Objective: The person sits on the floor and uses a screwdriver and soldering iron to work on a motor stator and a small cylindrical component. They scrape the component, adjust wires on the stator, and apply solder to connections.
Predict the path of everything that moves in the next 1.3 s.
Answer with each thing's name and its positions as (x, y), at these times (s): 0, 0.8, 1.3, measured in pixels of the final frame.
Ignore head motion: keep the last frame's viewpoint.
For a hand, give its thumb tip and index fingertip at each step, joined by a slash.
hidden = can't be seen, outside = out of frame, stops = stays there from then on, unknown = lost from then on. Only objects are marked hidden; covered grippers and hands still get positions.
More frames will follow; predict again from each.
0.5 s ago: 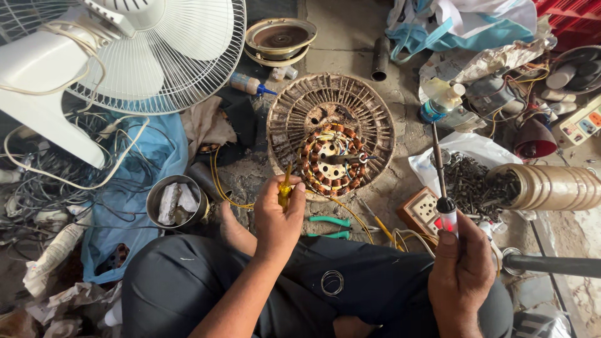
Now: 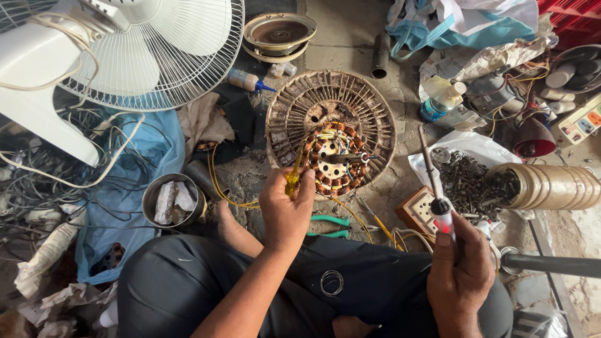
soldering iron: (439, 206) (390, 214) (380, 204)
right hand: (443, 235)/(452, 216) (407, 236)/(415, 218) (396, 227)/(404, 208)

